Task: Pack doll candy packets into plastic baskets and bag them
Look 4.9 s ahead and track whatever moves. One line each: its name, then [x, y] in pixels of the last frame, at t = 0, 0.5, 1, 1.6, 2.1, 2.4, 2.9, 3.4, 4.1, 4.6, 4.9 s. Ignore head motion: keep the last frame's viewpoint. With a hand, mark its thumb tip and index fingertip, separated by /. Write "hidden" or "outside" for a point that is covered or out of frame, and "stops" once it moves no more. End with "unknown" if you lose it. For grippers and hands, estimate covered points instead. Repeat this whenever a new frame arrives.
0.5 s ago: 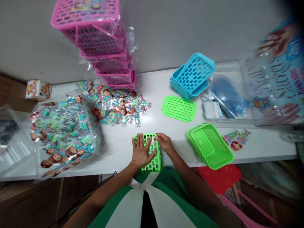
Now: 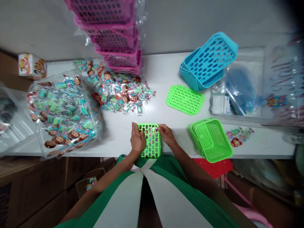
green lidded basket filled with candy packets: [149, 141] [147, 139] [145, 139] [143, 142] [146, 145] [147, 144] [146, 138] [144, 141] stops
left hand: [142, 131]/[135, 123] [135, 126]/[138, 129] [135, 123]/[140, 126] [136, 122]/[138, 128] [135, 130]/[138, 128] [135, 130]/[138, 131] [134, 132]/[131, 127] [127, 138]/[129, 134] [126, 138]/[130, 136] [126, 138]/[130, 133] [127, 138]/[130, 133]
right hand: [158, 128]/[157, 127] [156, 127]/[154, 122] [153, 122]/[152, 124] [142, 123]/[144, 126] [142, 125]/[145, 128] [137, 125]/[143, 127] [146, 119]/[148, 122] [160, 133]/[158, 133] [158, 128]/[157, 130] [160, 132]/[158, 128] [157, 134]/[156, 127]

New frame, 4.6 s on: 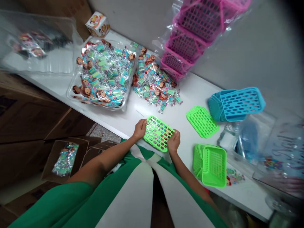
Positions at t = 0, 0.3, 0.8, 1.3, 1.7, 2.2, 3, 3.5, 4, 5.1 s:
green lidded basket filled with candy packets: [159, 133] [158, 134] [155, 136] [154, 137] [154, 138] [154, 137] [153, 137] [153, 137] [154, 135] [158, 132]
left hand: [147, 121]/[149, 120] [147, 121]/[149, 120] [153, 120]/[154, 122] [144, 119]/[149, 120] [143, 133]/[144, 121] [144, 129]/[143, 122] [142, 128]/[142, 124] [141, 124]/[143, 123] [148, 120]/[151, 119] [156, 117]/[152, 120]
right hand: [177, 133]/[174, 130] [174, 133]/[174, 128] [170, 137]/[169, 135] [161, 130]/[165, 121] [161, 129]/[164, 121] [156, 132]/[158, 123] [155, 133]/[160, 122] [163, 128]/[163, 125] [162, 128]/[162, 122] [164, 122]/[162, 122]

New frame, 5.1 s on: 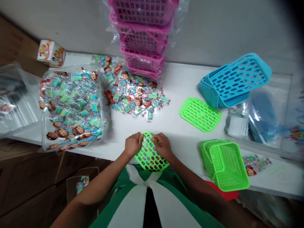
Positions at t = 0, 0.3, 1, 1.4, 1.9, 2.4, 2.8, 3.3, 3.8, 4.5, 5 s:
green lidded basket filled with candy packets: [151, 153] [151, 152] [154, 157] [156, 158] [156, 155] [158, 154] [157, 152] [156, 152] [154, 150] [159, 152] [161, 155]
left hand: [143, 136]/[141, 138] [148, 142]/[146, 130] [153, 150]/[155, 136] [154, 162]/[161, 148] [157, 158]/[161, 144] [159, 157]/[161, 142] [159, 155]/[160, 140] [157, 154]/[158, 140] [157, 162]/[165, 154] [158, 160]/[165, 151] [160, 163]/[170, 156]
right hand: [154, 139]/[151, 138] [152, 139]/[151, 137] [166, 148]/[162, 149] [181, 153]/[175, 149] [178, 158]/[172, 153] [178, 162]/[174, 152] [173, 164]/[172, 154] [169, 165]/[170, 156] [169, 166]/[172, 157] [172, 167]/[171, 161] [171, 164]/[169, 162]

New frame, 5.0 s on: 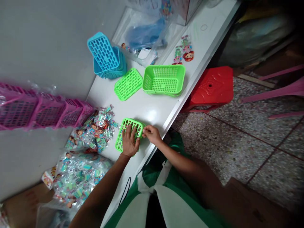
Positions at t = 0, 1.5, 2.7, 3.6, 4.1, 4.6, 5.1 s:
left hand: [139, 138]/[137, 128] [120, 143]/[114, 141] unknown
right hand: [142, 130]/[143, 130] [127, 121]/[131, 122] [124, 121]/[126, 122] [128, 124]/[126, 121] [132, 122]/[135, 122] [132, 131]/[137, 131] [135, 132]/[137, 132]

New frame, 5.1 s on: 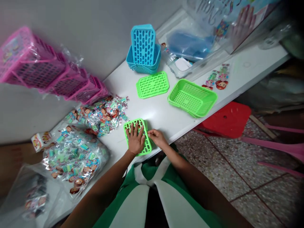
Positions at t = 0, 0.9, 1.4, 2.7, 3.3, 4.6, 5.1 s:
right hand: [148, 135]/[148, 134] [153, 138]/[151, 134] [153, 139]/[151, 137] [152, 139]/[151, 138] [151, 139]/[151, 137] [150, 134]/[149, 132] [149, 131]/[148, 133]

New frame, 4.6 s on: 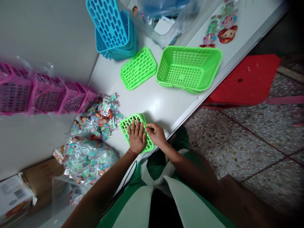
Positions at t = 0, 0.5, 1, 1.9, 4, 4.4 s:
green lidded basket filled with candy packets: [137, 134] [137, 133] [137, 132] [136, 136] [138, 137] [137, 141]
right hand: [146, 128]/[145, 126] [145, 125]/[145, 126] [146, 124]/[143, 122] [139, 124]/[141, 125] [130, 124]/[134, 117] [125, 130]/[126, 127]

